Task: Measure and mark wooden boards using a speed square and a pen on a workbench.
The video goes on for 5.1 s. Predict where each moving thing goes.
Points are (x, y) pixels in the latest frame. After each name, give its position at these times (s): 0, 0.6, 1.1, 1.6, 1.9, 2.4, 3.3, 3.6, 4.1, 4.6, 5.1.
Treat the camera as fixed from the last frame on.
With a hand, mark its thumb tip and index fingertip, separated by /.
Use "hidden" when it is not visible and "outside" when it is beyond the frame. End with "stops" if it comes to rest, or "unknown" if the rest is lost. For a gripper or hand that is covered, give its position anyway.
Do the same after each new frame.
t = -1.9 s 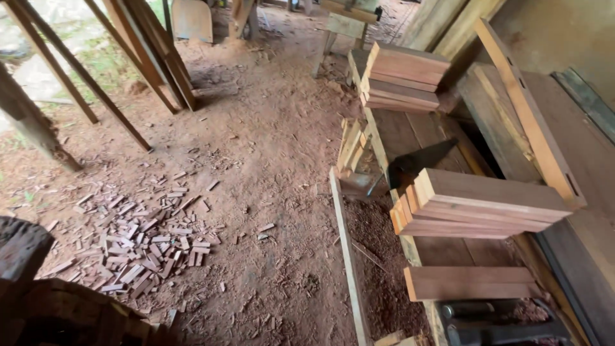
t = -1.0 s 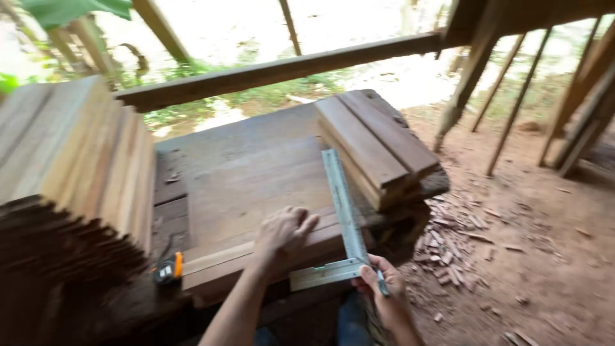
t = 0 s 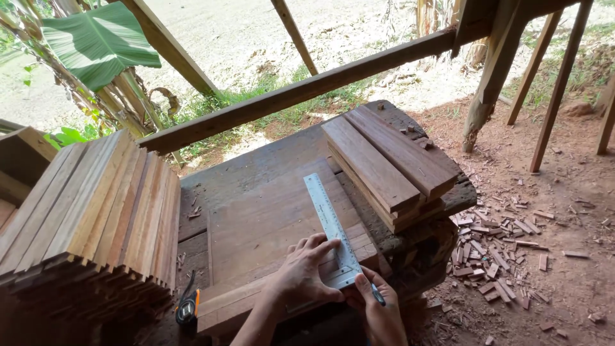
pen with black cap: (376, 292) (374, 293) (375, 296) (376, 297) (376, 299) (442, 302) (370, 247) (373, 233) (371, 243) (377, 300) (382, 300)
left hand: (337, 301)/(339, 241) (338, 301)/(341, 241) (340, 302)/(341, 242) (341, 302)/(343, 243) (341, 300)/(343, 245) (340, 300)/(347, 246) (336, 300)/(346, 248) (336, 299)/(345, 247) (337, 298)/(345, 246) (342, 298)/(343, 243) (350, 294)/(351, 242)
right hand: (360, 276)/(352, 268) (359, 278)/(353, 270) (360, 280)/(353, 272) (360, 280)/(353, 272) (360, 281)/(353, 272) (433, 286)/(417, 279) (364, 246)/(368, 252) (370, 231)/(368, 236) (362, 240)/(372, 256) (359, 280)/(354, 285) (367, 280)/(359, 268)

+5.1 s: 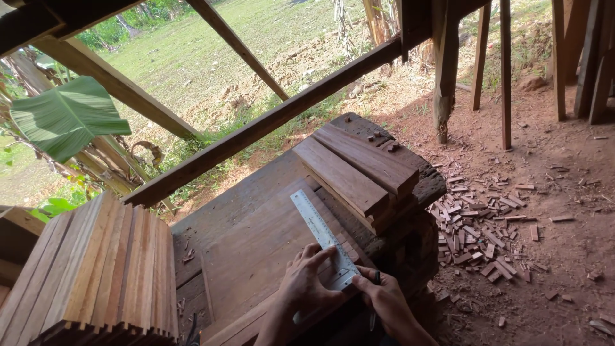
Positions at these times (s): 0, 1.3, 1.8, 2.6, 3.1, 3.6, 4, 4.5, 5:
metal try square: (326, 238) (328, 238) (328, 239) (326, 239) (328, 240) (324, 238) (330, 244) (397, 245) (271, 314)
pen with black cap: (375, 296) (421, 288) (410, 268) (356, 242) (351, 237) (396, 251) (373, 296) hidden hidden
left hand: (341, 297)/(335, 247) (343, 302)/(337, 248) (343, 300)/(338, 250) (340, 299)/(339, 251) (342, 302)/(338, 251) (340, 296)/(337, 248) (337, 283)/(326, 241) outside/(303, 316) outside
right hand: (357, 280)/(348, 270) (406, 272)/(389, 272) (458, 261)/(410, 266) (345, 239)/(360, 251) (342, 237)/(346, 238) (386, 250)/(381, 247) (360, 273)/(355, 280) (392, 316)/(388, 286) (359, 304)/(345, 300)

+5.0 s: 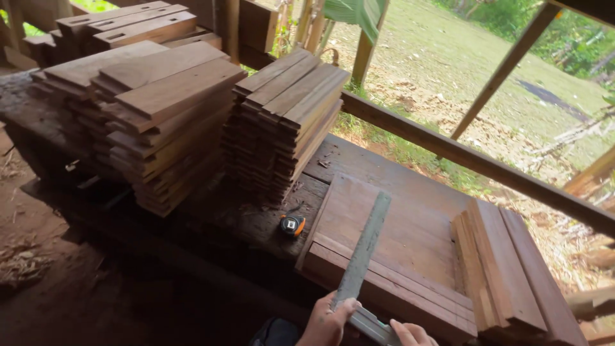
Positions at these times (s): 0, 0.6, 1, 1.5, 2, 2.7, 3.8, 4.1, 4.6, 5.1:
metal try square: (358, 267) (353, 251) (350, 243) (354, 239) (355, 243) (352, 241) (352, 237) (351, 237) (350, 242) (351, 244)
pen with black cap: hidden (405, 324) (410, 316) (414, 314) hidden hidden (352, 227) (350, 227) (347, 218) (355, 215)
left hand: (352, 304)/(359, 308) (365, 342)/(369, 344) (384, 320)/(385, 273) (382, 299)/(386, 286) (387, 307)/(393, 280) (393, 309)/(395, 286) (392, 308)/(400, 286) (390, 310)/(396, 286) (392, 305)/(397, 283) (396, 311)/(403, 288)
right hand: (398, 340)/(392, 324) (393, 320)/(399, 297) (392, 313)/(398, 292) (402, 313)/(406, 293) (409, 323)/(408, 298) (451, 274)/(448, 263) (343, 241)/(344, 240) (341, 243)/(343, 240) (341, 233)/(345, 232) (347, 228)/(351, 228)

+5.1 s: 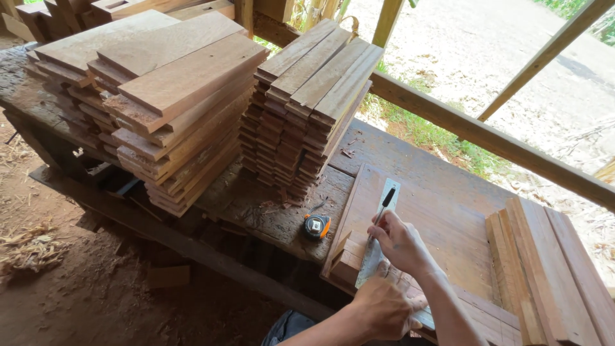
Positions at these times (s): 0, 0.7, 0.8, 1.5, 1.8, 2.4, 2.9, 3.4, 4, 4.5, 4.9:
pen with black cap: (381, 213) (377, 226) (377, 230) (383, 234) (380, 239) (435, 323) (436, 321) (434, 317) (441, 317) (442, 317) (433, 287)
left hand: (426, 326)/(432, 298) (422, 324)/(408, 312) (421, 324)/(398, 316) (420, 320)/(400, 312) (421, 318)/(399, 312) (422, 318)/(430, 299) (419, 316)/(426, 297) (410, 319)/(422, 288) (407, 324)/(424, 287) (407, 321)/(425, 286) (413, 312)/(426, 286)
right hand: (371, 228)/(375, 227) (374, 233)/(375, 232) (373, 239)/(373, 236) (374, 247)/(373, 242) (371, 252)/(370, 249) (430, 333)/(435, 305) (435, 308)/(432, 301) (434, 309)/(441, 300) (438, 300)/(439, 299) (441, 303)/(449, 296) (452, 306)/(459, 278)

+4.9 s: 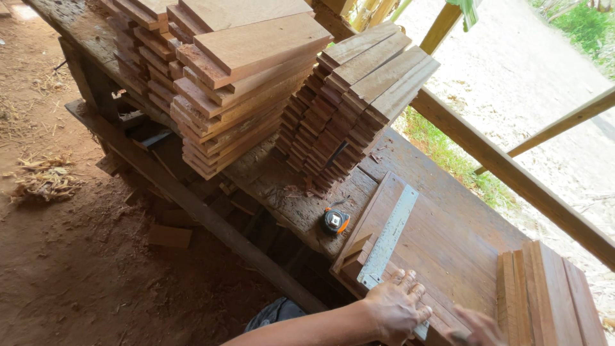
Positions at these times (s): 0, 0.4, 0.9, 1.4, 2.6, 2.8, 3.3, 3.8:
metal try square: (385, 246) (388, 252) (385, 252) (387, 253) (384, 255) stops
pen with black cap: (432, 313) (436, 262) (397, 237) (389, 230) (396, 220) (400, 213) (405, 223) (393, 228)
left hand: (411, 332)/(428, 309) (420, 336)/(431, 322) (419, 331)/(428, 317) (412, 332)/(427, 315) (408, 340)/(421, 321) (410, 337)/(421, 329) (408, 337)/(419, 327) (407, 335)/(404, 333)
right hand: (445, 336)/(459, 310) (407, 261)/(400, 251) (378, 252)/(378, 251) (375, 249)/(377, 251) (382, 236)/(384, 237) (384, 231)/(388, 233) (387, 235)/(388, 236) (379, 244)/(381, 247)

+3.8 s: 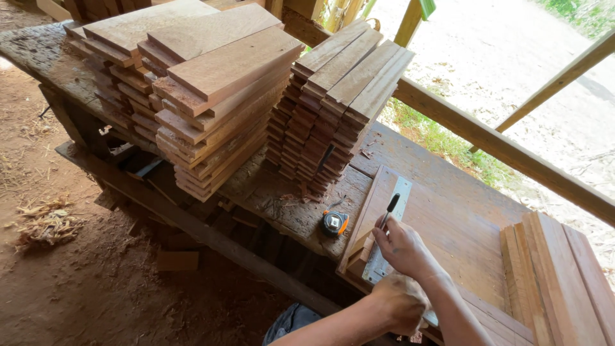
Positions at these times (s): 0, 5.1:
bunch of wooden boards: (434, 299) (433, 286)
left hand: (414, 315)/(412, 313) (457, 307)/(438, 261)

